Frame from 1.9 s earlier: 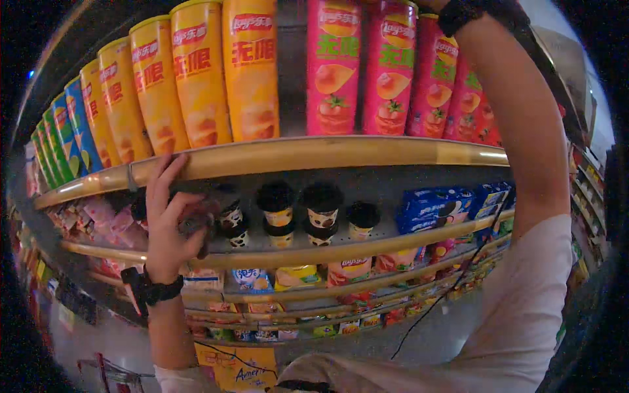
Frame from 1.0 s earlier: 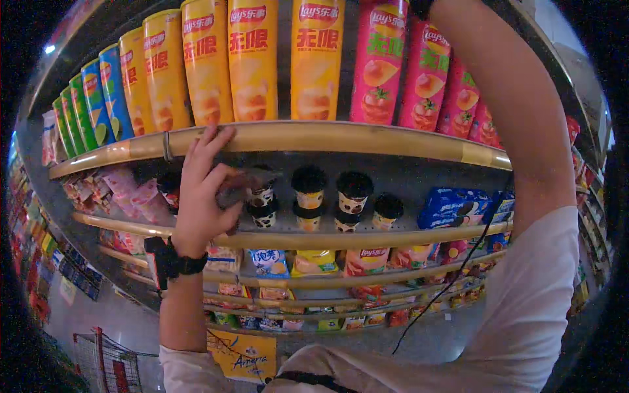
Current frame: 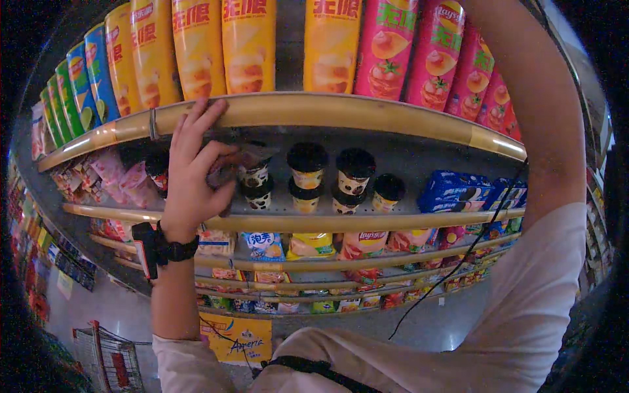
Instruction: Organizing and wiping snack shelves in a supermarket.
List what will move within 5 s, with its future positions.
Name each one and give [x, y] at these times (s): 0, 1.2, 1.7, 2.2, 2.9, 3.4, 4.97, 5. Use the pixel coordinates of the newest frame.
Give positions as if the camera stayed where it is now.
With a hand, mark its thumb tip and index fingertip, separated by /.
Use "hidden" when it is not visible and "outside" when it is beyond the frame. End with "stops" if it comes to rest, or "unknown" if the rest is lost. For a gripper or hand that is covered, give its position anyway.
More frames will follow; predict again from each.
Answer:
yellow Lay's chip can: [331, 44] [328, 46] [325, 40] [324, 15] stops
yellow Lay's chip can: [250, 44] [250, 44] [250, 44] [250, 44] [266, 20] [265, 21] [227, 13] [227, 13]
yellow Lay's chip can: [200, 47] [200, 47] [200, 47] [200, 47] [200, 47] [200, 47] [232, 32] [231, 32]
gray-brown wiping cloth: [233, 167] [234, 166] [231, 166] [240, 170] [243, 168] [245, 169] [196, 179] [196, 178]
left hand: [222, 170]/[225, 152] [222, 172]/[228, 154] [220, 171]/[225, 152] [229, 176]/[228, 162] [232, 176]/[230, 162] [232, 178]/[229, 162] [187, 186]/[181, 169] [187, 186]/[181, 169]

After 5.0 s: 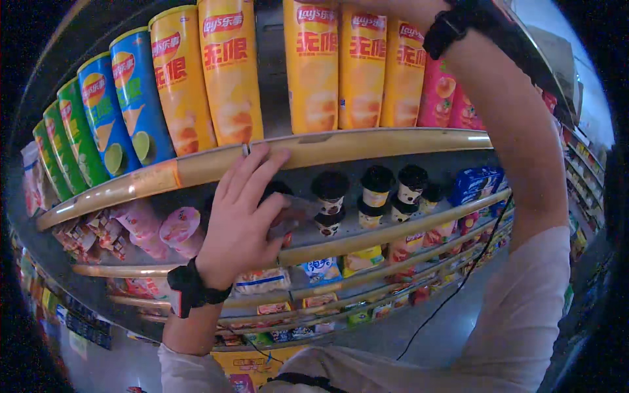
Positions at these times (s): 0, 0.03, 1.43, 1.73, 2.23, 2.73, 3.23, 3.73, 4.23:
yellow Lay's chip can: [313, 65] [311, 65] [300, 59] stops
yellow Lay's chip can: [231, 71] [231, 71] [231, 71] [231, 71] [230, 76] [239, 73] [243, 75] [244, 76] [240, 72]
gray-brown wiping cloth: [292, 216] [291, 216] [281, 223] [378, 186] [394, 145] [395, 142] [396, 144] stops
left hand: [276, 226]/[276, 209] [276, 226]/[275, 209] [276, 231]/[278, 200] [345, 179]/[341, 98] outside outside outside/[240, 1] outside/[244, 4] outside
right hand: outside outside [332, 86]/[341, 17] [331, 217]/[369, 165] [403, 149]/[403, 115] [375, 182]/[412, 128] [379, 179]/[412, 127] [379, 179]/[412, 130] [383, 176]/[414, 128]

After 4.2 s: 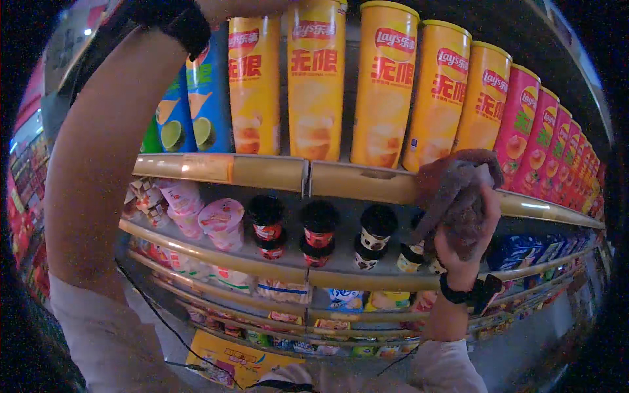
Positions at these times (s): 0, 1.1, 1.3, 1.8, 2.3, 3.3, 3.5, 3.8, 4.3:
yellow Lay's chip can: [316, 81] [321, 77] [321, 77] [322, 79] [323, 78] [338, 76] stops
gray-brown wiping cloth: [460, 199] [462, 198] [461, 198] [460, 199] [461, 198] [464, 195] [463, 195] [461, 201] [402, 200]
left hand: outside outside/[267, 7] outside [340, 16]/[320, 14] [341, 21]/[317, 14] [218, 26]/[217, 15] [223, 24]/[225, 21] [178, 25]/[182, 2] [131, 194]/[124, 169]
right hand: [435, 226]/[480, 185] [436, 226]/[487, 185] [436, 226]/[485, 184] [438, 225]/[486, 185] [436, 224]/[486, 186] [440, 217]/[486, 181] [440, 224]/[485, 182] [441, 220]/[475, 180] [391, 212]/[410, 195]

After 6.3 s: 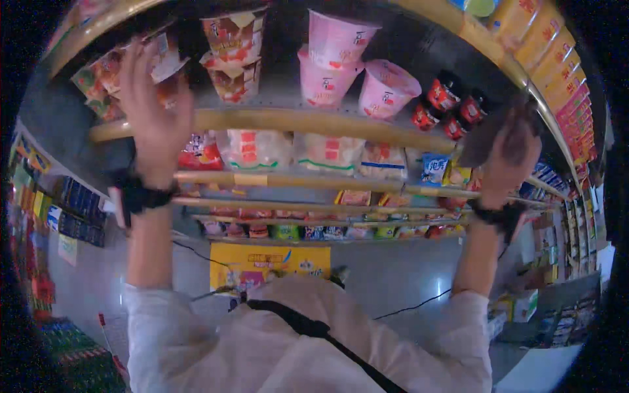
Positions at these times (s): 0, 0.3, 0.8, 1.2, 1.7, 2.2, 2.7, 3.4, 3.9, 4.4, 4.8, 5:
gray-brown wiping cloth: [501, 136] [331, 149] [319, 151] [424, 164] [426, 169] [425, 166] [394, 159] [308, 150] [337, 189] [387, 200] [380, 209] [347, 224]
left hand: [183, 78]/[154, 37] [249, 162]/[233, 124] [239, 166]/[237, 129] [322, 79]/[288, 28] [334, 56]/[290, 26] [343, 61]/[298, 22] [330, 97]/[279, 49] [247, 173]/[238, 138] [270, 209]/[263, 179] [204, 179]/[196, 164] [208, 134]/[190, 123] [214, 137]/[196, 124]
right hand: [506, 126]/[519, 120] [319, 171]/[320, 144] [311, 162]/[318, 129] [420, 161]/[436, 145] [427, 164]/[440, 151] [429, 163]/[440, 153] [392, 156]/[405, 136] [298, 175]/[301, 146] [335, 200]/[336, 181] [385, 200]/[396, 185] [382, 206]/[392, 196] [357, 222]/[366, 214]

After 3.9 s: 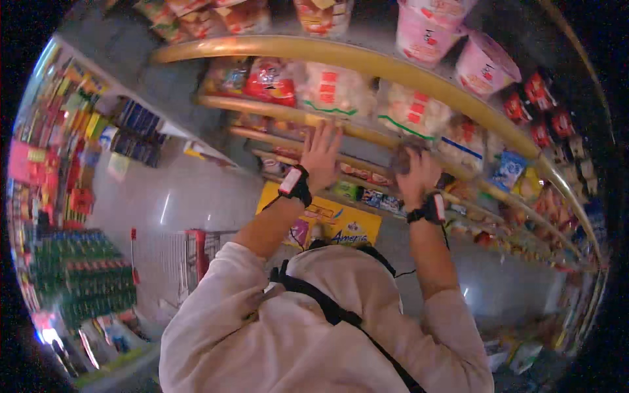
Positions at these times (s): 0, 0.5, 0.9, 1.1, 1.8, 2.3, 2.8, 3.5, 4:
gray-brown wiping cloth: [408, 159] [453, 188] [443, 195] [407, 199] [362, 198] [319, 173] [311, 173] [297, 145] [255, 147]
red and clear jelly bag: [271, 81] [271, 81] [279, 83] [282, 85] [252, 91] [224, 109] [262, 137] [276, 155] [258, 97]
left hand: [335, 160]/[336, 127] [274, 114]/[267, 98] [286, 72]/[268, 59] [292, 76]/[275, 61] [262, 105]/[260, 92] [243, 131]/[246, 117] [276, 181]/[281, 161] [284, 187]/[290, 176] [241, 140]/[259, 129]
right hand: [402, 170]/[410, 150] [451, 187]/[466, 176] [446, 192]/[459, 186] [418, 200]/[429, 195] [368, 193]/[377, 183] [335, 165]/[345, 150] [311, 157]/[321, 139] [300, 158]/[295, 138] [257, 176]/[245, 158]

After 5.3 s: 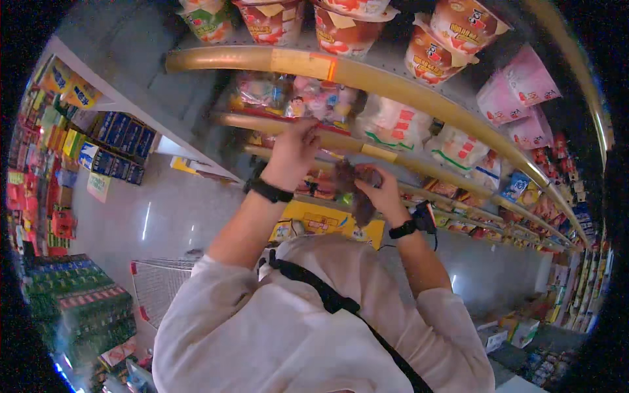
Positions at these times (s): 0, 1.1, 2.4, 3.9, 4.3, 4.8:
gray-brown wiping cloth: [357, 187] [393, 176] [485, 243] [517, 210] [509, 210] [529, 224]
left hand: [311, 130]/[314, 124] [314, 167]/[312, 138] [354, 265]/[351, 253] [489, 212]/[496, 199] [482, 213]/[491, 193] [479, 217]/[490, 200]
right hand: [355, 182]/[359, 168] [391, 186]/[396, 163] [493, 240]/[496, 235] [508, 218]/[513, 206] [506, 211]/[514, 200] [527, 228]/[533, 221]

